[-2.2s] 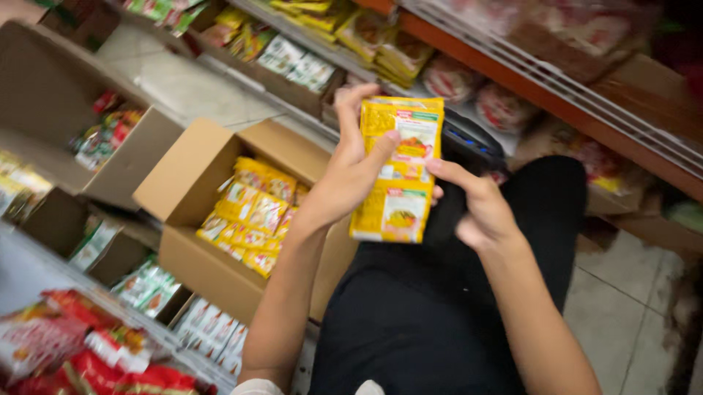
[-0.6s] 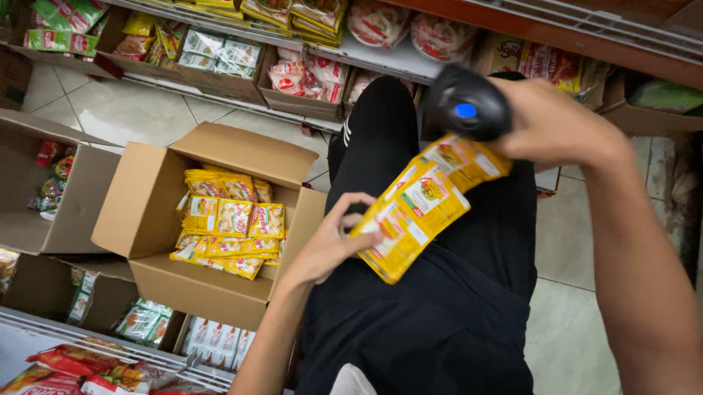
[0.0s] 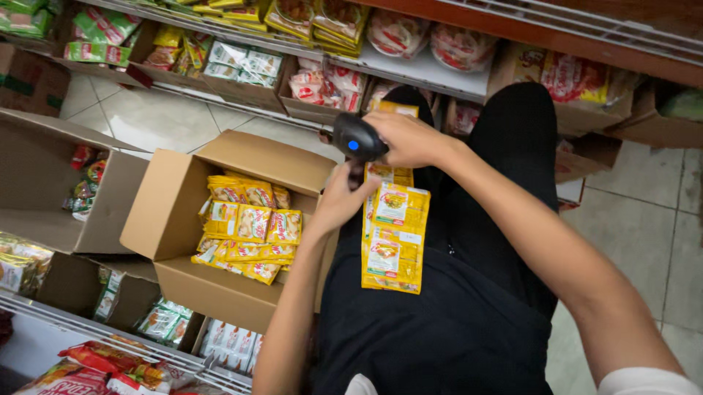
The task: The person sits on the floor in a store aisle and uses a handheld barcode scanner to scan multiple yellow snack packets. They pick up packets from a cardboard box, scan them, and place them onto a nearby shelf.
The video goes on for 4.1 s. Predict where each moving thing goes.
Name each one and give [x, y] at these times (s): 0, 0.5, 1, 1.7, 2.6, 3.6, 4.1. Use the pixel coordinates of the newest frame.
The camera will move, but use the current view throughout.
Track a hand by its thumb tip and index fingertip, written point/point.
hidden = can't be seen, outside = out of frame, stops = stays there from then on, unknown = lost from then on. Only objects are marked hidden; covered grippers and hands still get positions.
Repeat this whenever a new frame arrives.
strip of yellow sachets: [395, 211] [387, 201] [399, 207] [398, 206] [419, 176] [404, 173] [415, 154]
black handheld barcode scanner: [358, 143] [425, 84] [475, 117] [486, 163] [503, 119] [509, 157] [509, 131]
left hand: [379, 185]/[364, 162] [386, 134]/[387, 118] [415, 141]/[416, 129] [411, 146]/[399, 136] [431, 163]/[434, 132] [440, 134]/[443, 95] [438, 83]/[442, 54]
right hand: [377, 164]/[362, 135] [410, 98]/[417, 102] [473, 125]/[493, 151] [484, 183]/[501, 175] [558, 104]/[481, 115] [514, 186]/[521, 167] [534, 152]/[495, 117]

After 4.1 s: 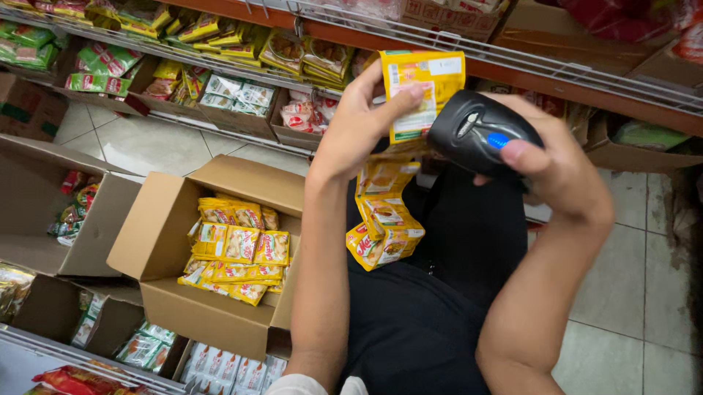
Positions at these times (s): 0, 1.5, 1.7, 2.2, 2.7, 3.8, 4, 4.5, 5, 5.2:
strip of yellow sachets: [402, 159] [394, 177] [401, 165] [413, 172] [395, 181] [409, 158] [414, 157] [408, 170] [401, 173] [398, 175]
black handheld barcode scanner: [483, 136] [478, 162] [485, 151] [504, 117] [489, 149] [491, 144] [485, 136] [500, 107] [494, 160] [486, 169]
left hand: [420, 94]/[424, 70] [430, 133]/[421, 114] [433, 114]/[430, 92] [439, 128]/[445, 91] [432, 138]/[432, 115] [419, 90]/[428, 69] [417, 88]/[431, 74] [433, 118]/[436, 97] [430, 133]/[424, 89] [430, 139]/[429, 98]
right hand: [504, 152]/[472, 125] [478, 189]/[489, 168] [494, 172]/[487, 138] [555, 110]/[482, 110] [503, 156]/[496, 156] [517, 154]/[478, 129] [519, 138]/[469, 137] [538, 108]/[485, 114] [495, 183]/[507, 168] [488, 205]/[497, 174]

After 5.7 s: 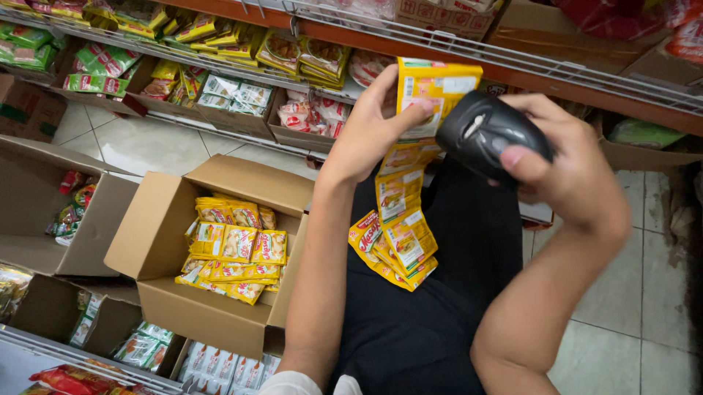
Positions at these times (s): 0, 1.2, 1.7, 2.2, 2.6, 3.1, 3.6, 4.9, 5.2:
strip of yellow sachets: [409, 165] [402, 172] [396, 175] [396, 174] [396, 173] [410, 155] [416, 169] [419, 154] [424, 153]
black handheld barcode scanner: [493, 138] [490, 144] [482, 149] [489, 150] [494, 143] [489, 142] [503, 109] [494, 140] [490, 128]
left hand: [431, 106]/[431, 74] [426, 130]/[426, 95] [429, 137]/[434, 103] [429, 139]/[432, 105] [428, 140]/[430, 101] [432, 127]/[434, 73] [435, 126]/[444, 102] [431, 108]/[435, 70] [432, 119]/[437, 71]
right hand: [508, 161]/[494, 134] [495, 158]/[504, 152] [486, 174]/[500, 164] [492, 173]/[500, 162] [497, 169]/[505, 148] [501, 163]/[493, 138] [537, 116]/[483, 119] [512, 159]/[492, 127] [522, 146]/[483, 126]

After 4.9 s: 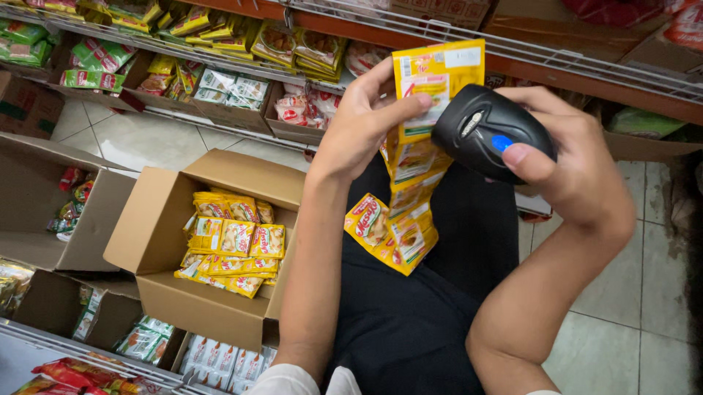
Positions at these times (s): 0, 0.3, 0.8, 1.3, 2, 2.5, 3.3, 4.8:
strip of yellow sachets: [416, 151] [421, 150] [428, 145] [419, 147] [423, 138] [431, 121] [429, 131] [444, 126]
black handheld barcode scanner: [492, 135] [488, 123] [530, 96] [511, 142] [504, 137] [522, 111] [523, 139] [534, 98]
left hand: [427, 104]/[430, 65] [429, 115]/[433, 66] [440, 124]/[450, 87] [436, 127]/[432, 83] [438, 120]/[436, 70] [437, 125]/[440, 66] [441, 120]/[439, 78] [440, 100]/[450, 86]
right hand: [510, 154]/[490, 122] [521, 140]/[481, 121] [580, 106]/[507, 92] [512, 157]/[524, 145] [509, 162]/[507, 133] [563, 124]/[504, 113] [523, 156]/[538, 146] [581, 119]/[511, 102]

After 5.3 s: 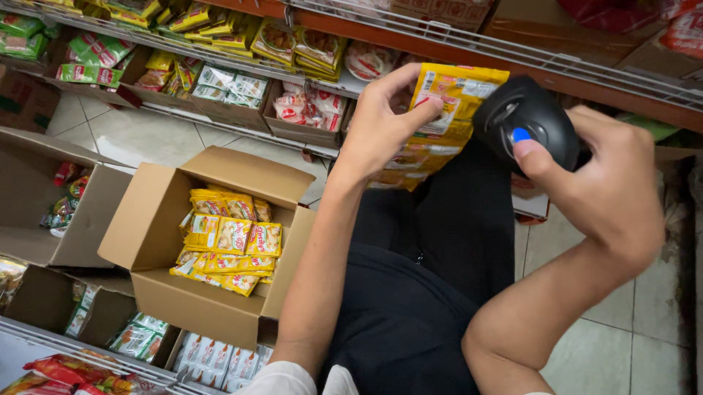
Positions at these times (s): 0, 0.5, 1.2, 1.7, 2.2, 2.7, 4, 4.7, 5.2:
strip of yellow sachets: [439, 123] [442, 113] [439, 96] [451, 111] [447, 108] [439, 105] [434, 86] [443, 104] [448, 100]
black handheld barcode scanner: [525, 127] [504, 145] [507, 120] [540, 84] [529, 124] [507, 138] [491, 127] [520, 92] [513, 137]
left hand: [441, 104]/[444, 81] [443, 109]/[446, 86] [440, 101]/[445, 57] [451, 90]/[457, 82] [445, 106]/[445, 72] [442, 113]/[444, 78] [425, 80]/[432, 51] [444, 100]/[448, 77] [443, 115]/[444, 75]
right hand: [520, 145]/[541, 138] [503, 179]/[514, 144] [536, 135]/[497, 118] [585, 103]/[521, 83] [527, 139]/[541, 131] [508, 166]/[521, 131] [523, 137]/[481, 118] [564, 103]/[506, 90] [513, 170]/[529, 142]

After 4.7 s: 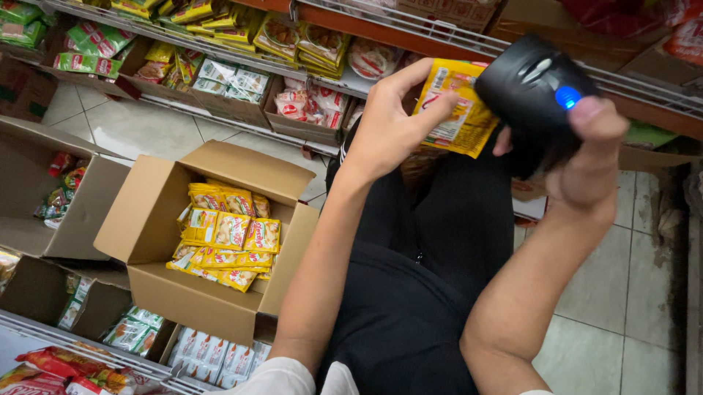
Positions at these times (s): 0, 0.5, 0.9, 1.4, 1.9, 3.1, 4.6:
strip of yellow sachets: [455, 105] [459, 101] [459, 92] [464, 81] [482, 86] [459, 77] [489, 98]
black handheld barcode scanner: [535, 97] [524, 142] [507, 153] [561, 87] [594, 63] hidden [642, 18]
left hand: [455, 101]/[460, 78] [453, 116]/[456, 76] [452, 115]/[452, 71] [465, 106]/[457, 60] [457, 98]/[463, 72] [448, 137]/[449, 130] [506, 42]/[513, 31]
right hand: [582, 110]/[519, 94] [524, 175]/[540, 148] [506, 192]/[521, 152] [589, 100]/[539, 78] [535, 95]/[550, 59] unknown

